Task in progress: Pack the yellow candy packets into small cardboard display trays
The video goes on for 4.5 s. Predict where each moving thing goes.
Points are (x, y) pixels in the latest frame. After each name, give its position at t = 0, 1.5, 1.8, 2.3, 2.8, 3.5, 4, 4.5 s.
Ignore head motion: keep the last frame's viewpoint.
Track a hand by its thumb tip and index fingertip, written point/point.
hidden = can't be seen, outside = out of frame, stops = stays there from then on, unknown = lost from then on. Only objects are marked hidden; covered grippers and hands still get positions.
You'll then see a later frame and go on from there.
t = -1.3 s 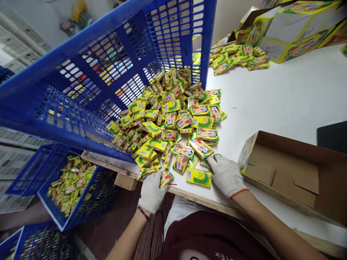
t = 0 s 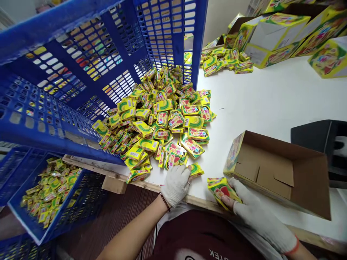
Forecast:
cardboard display tray: (278, 172) (278, 172) (278, 172) (278, 172) (278, 172) (278, 172) (259, 180) (258, 183)
stack of yellow candy packets: (223, 193) (196, 178) (204, 184) (201, 183) (203, 184) (281, 167) (238, 189) (246, 186)
left hand: (191, 178)/(193, 169) (178, 172)/(180, 174) (176, 157)/(179, 153) (182, 165)/(187, 163) (197, 171)/(200, 165) (207, 153)/(209, 150) (215, 168)/(214, 162) (215, 169)/(212, 161)
right hand: (220, 193)/(217, 182) (198, 178)/(186, 173) (207, 195)/(199, 176) (208, 197)/(208, 169) (199, 198)/(209, 168) (281, 178)/(264, 155) (229, 184)/(230, 184) (235, 180)/(239, 185)

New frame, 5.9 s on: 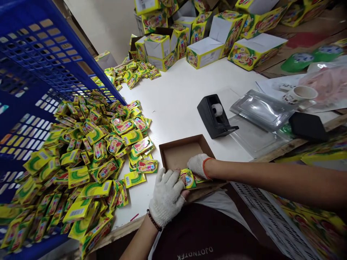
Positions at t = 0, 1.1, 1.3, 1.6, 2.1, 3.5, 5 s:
stack of yellow candy packets: hidden (146, 142) (146, 142) (147, 142) (167, 135) (162, 131) (158, 131)
left hand: (187, 191)/(185, 182) (141, 150)/(139, 139) (142, 150)/(138, 141) (140, 150)/(138, 139) (143, 134)/(143, 132) unknown

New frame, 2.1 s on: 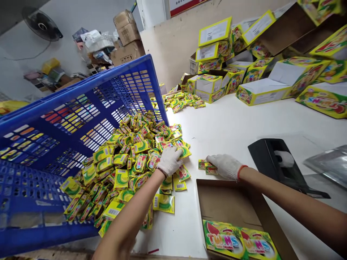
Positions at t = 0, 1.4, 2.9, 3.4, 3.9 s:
stack of yellow candy packets: (208, 167) (204, 160) (207, 162) (209, 158) hidden
right hand: (213, 166)/(208, 163) (208, 169)/(204, 157) (211, 170)/(202, 153) (211, 167)/(205, 151) unknown

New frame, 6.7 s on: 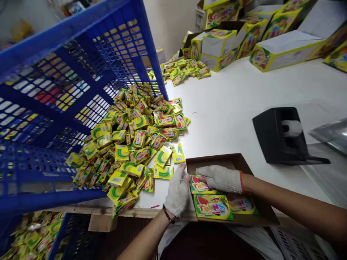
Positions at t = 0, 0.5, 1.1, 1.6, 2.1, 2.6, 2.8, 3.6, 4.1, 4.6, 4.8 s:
stack of yellow candy packets: (209, 184) (219, 183) stops
stack of yellow candy packets: hidden (182, 157) (192, 148) (201, 140) (208, 124) (203, 129) (195, 128) (203, 141) stops
left hand: (184, 172)/(182, 160) (184, 163)/(181, 157) (166, 162)/(169, 156) (170, 160)/(163, 156) (177, 151)/(175, 148) (178, 137)/(180, 134) (182, 132)/(188, 135) (185, 127)/(187, 126) (194, 124)/(199, 123) (198, 134)/(195, 126) (202, 134)/(197, 126)
right hand: (198, 176)/(203, 183) (194, 163)/(184, 156) unknown

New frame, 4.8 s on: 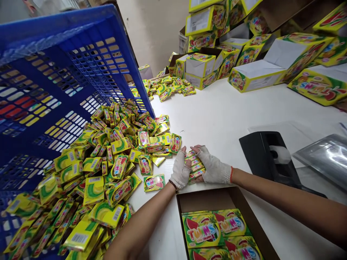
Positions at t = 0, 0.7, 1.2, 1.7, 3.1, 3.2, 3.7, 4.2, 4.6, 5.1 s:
cardboard display tray: (220, 226) (229, 237) (228, 231) (229, 232) (227, 229) (228, 231) (226, 230) (221, 228) (219, 228) (218, 231)
stack of yellow candy packets: (195, 166) (225, 212) (211, 222) (202, 210) (197, 211) (197, 212) (193, 210) (205, 202) (201, 203) (199, 205)
left hand: (192, 161)/(186, 149) (225, 256)/(218, 233) outside/(221, 237) outside/(216, 237) outside/(217, 240) outside/(217, 243) outside/(218, 239) (222, 252)/(216, 234) (206, 241)/(204, 216) (206, 243)/(207, 219)
right hand: (195, 182)/(189, 149) (248, 231)/(209, 179) (212, 235)/(197, 200) (201, 214)/(195, 197) (200, 220)/(196, 198) (201, 220)/(195, 200) (199, 214)/(193, 194) (231, 200)/(222, 189) (212, 198)/(209, 195) (214, 201)/(209, 197)

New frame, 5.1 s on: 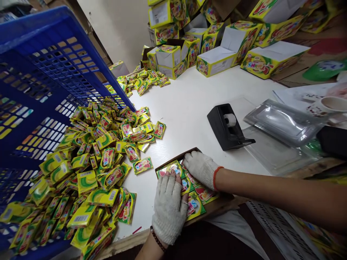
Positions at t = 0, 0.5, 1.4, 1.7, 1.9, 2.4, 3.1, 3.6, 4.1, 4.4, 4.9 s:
cardboard display tray: (194, 185) (195, 184) (190, 182) (189, 181) (191, 183) (189, 184) (189, 180) (192, 179) (191, 183) (185, 182) (183, 184)
stack of yellow candy packets: (178, 170) (179, 164) (172, 165) (168, 166) (173, 166) (173, 165) (181, 159) (183, 157) (175, 163) (167, 166) (180, 177)
left hand: (182, 192)/(181, 176) (172, 175)/(176, 169) (162, 176)/(167, 175) (168, 187)/(170, 183) (183, 202)/(176, 188) (181, 202)/(180, 197) (168, 179)/(170, 171) (166, 178)/(170, 170) (171, 182)/(171, 173) (179, 202)/(179, 194) (177, 205)/(175, 199)
right hand: (189, 165)/(187, 164) (194, 167)/(187, 165) (180, 170)/(179, 163) (172, 172)/(171, 169) (164, 173)/(164, 171) (171, 176)/(162, 172) (201, 167)/(195, 150) (201, 172)/(192, 149) (177, 164)/(174, 161) (171, 165)/(173, 158) (189, 171)/(191, 160)

